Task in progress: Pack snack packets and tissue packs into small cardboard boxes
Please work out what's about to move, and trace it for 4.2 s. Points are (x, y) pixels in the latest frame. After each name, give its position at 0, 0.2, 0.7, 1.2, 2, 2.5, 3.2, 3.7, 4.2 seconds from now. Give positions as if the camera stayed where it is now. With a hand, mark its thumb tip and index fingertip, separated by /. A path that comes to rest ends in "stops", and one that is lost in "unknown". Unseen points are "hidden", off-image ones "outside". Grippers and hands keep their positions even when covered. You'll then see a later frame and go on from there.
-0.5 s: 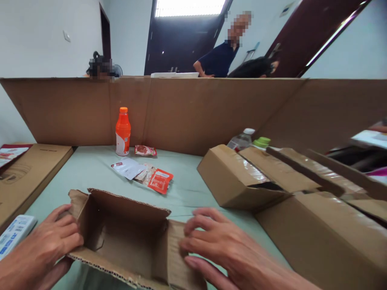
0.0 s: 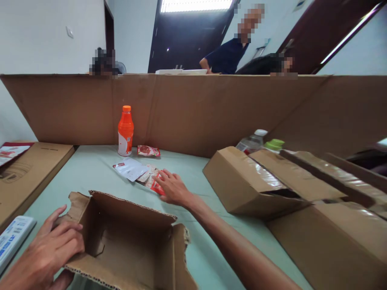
small cardboard box with torn flaps: (127, 243) (126, 242) (134, 245) (138, 255) (138, 255) (130, 262) hidden hidden (153, 257)
red and beige nut pouch: (151, 180) (155, 180) (200, 212) (258, 195) (160, 231) (153, 236) (147, 271) (152, 267) (156, 264)
white packet with brown squares: (130, 169) (130, 169) (130, 169) (130, 169) (130, 169) (130, 169) (130, 169) (126, 168) (176, 154)
left hand: (67, 262)/(84, 259) (66, 265)/(84, 261) (76, 257)/(91, 261) (86, 263)/(101, 230) (107, 227)/(113, 239) (86, 273)/(94, 240) unknown
right hand: (164, 194)/(153, 178) (169, 195)/(156, 182) (224, 234)/(207, 219) (287, 207)/(274, 209) (166, 230)/(167, 236) (155, 222)/(153, 245) (142, 252)/(133, 258) (125, 177)/(127, 170) (186, 178)/(179, 178)

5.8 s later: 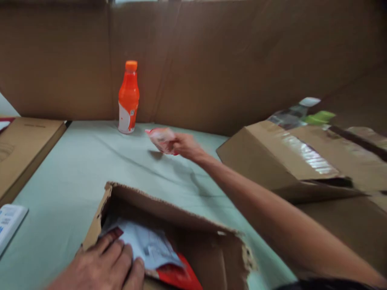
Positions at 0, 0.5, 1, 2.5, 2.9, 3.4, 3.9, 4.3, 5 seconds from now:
small cardboard box with torn flaps: hidden (167, 280) (159, 264) (146, 236) (310, 282) (352, 252) (353, 250) outside outside
small red and pink snack packet: (162, 140) (174, 233) (142, 214) stops
right hand: (166, 139)/(165, 143) (180, 265)/(164, 256) outside/(271, 274) outside/(166, 246) outside outside outside outside (204, 237)/(201, 218)

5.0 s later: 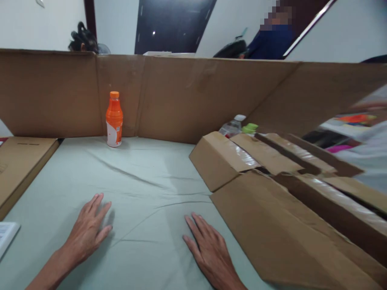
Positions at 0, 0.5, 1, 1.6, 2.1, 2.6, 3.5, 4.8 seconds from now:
small cardboard box with torn flaps: (290, 238) (290, 238) (290, 238) (290, 238) (299, 232) (162, 235) (149, 253) (128, 218)
white packet with brown squares: (127, 236) (127, 236) (127, 236) (127, 236) (127, 236) (127, 236) (144, 251) (129, 144)
small red and pink snack packet: (133, 221) (133, 221) (133, 221) (133, 221) (133, 221) (133, 221) (138, 237) hidden
left hand: (103, 224)/(109, 207) (104, 232)/(108, 212) (101, 228)/(104, 210) (198, 238)/(205, 207) (246, 193)/(234, 170) (113, 273)/(100, 237) (114, 286)/(95, 209) (97, 249)/(81, 199)
right hand: (186, 235)/(182, 218) (197, 238)/(192, 220) (317, 238)/(309, 214) (340, 259)/outside (351, 266)/(358, 232) (226, 273)/(203, 269) (157, 241)/(152, 242) (143, 129)/(140, 131)

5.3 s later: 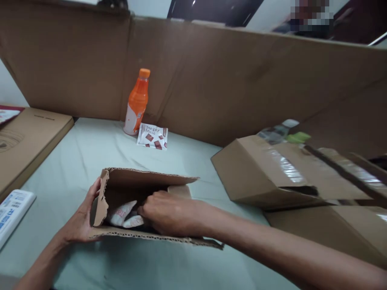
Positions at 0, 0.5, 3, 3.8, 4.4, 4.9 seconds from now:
small cardboard box with torn flaps: (148, 208) (153, 208) (46, 103) stops
red and beige nut pouch: (133, 217) (199, 112) (155, 140) stops
taped small cardboard box: (260, 173) (260, 173) (215, 180) (184, 240) (142, 201) (148, 209)
bunch of white packets: hidden hidden hidden (160, 222) (185, 136) (154, 132)
left hand: (110, 233)/(99, 178) (107, 233)/(97, 179) (123, 192)/(117, 164) (138, 254)/(129, 183) (107, 221)/(93, 172) (106, 230)/(95, 174)
right hand: (153, 217)/(150, 223) (206, 125)/(204, 131) (237, 179)/(226, 173) (193, 241)/(169, 219) (204, 143)/(198, 151) (175, 129)/(170, 134)

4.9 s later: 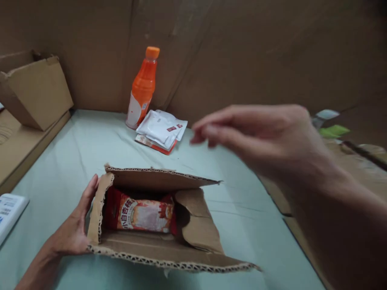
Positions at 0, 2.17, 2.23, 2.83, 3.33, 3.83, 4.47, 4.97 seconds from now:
taped small cardboard box: (154, 219) outside outside hidden hidden hidden outside outside
long small cardboard box: hidden hidden hidden outside outside outside outside (196, 260)
bunch of white packets with brown squares: hidden hidden hidden hidden hidden outside (196, 266) outside
left hand: (105, 248)/(91, 179) outside outside unknown

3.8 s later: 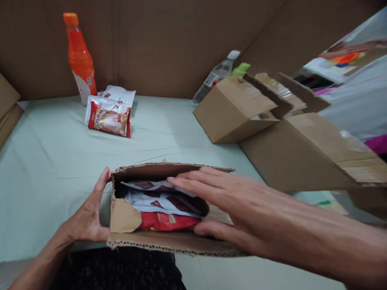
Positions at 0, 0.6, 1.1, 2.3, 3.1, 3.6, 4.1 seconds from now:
long small cardboard box: (169, 209) (157, 206) (127, 182) hidden (23, 125) (22, 111) (21, 96)
short small cardboard box: (233, 111) (233, 111) (233, 111) (233, 111) (233, 111) (230, 98) (204, 123)
bunch of white packets with brown squares: (160, 197) (141, 194) (205, 102) (129, 111) stops
red snack bag: (168, 222) (168, 222) (168, 222) (95, 132) (105, 101) stops
left hand: (123, 232)/(103, 168) (125, 232)/(104, 171) (86, 204)/(55, 161) unknown
right hand: (188, 217)/(167, 184) (167, 199)/(154, 196) (225, 64)/(208, 71) (101, 122)/(93, 130) (141, 126)/(138, 127) (238, 109)/(238, 99) (224, 120)/(215, 123)

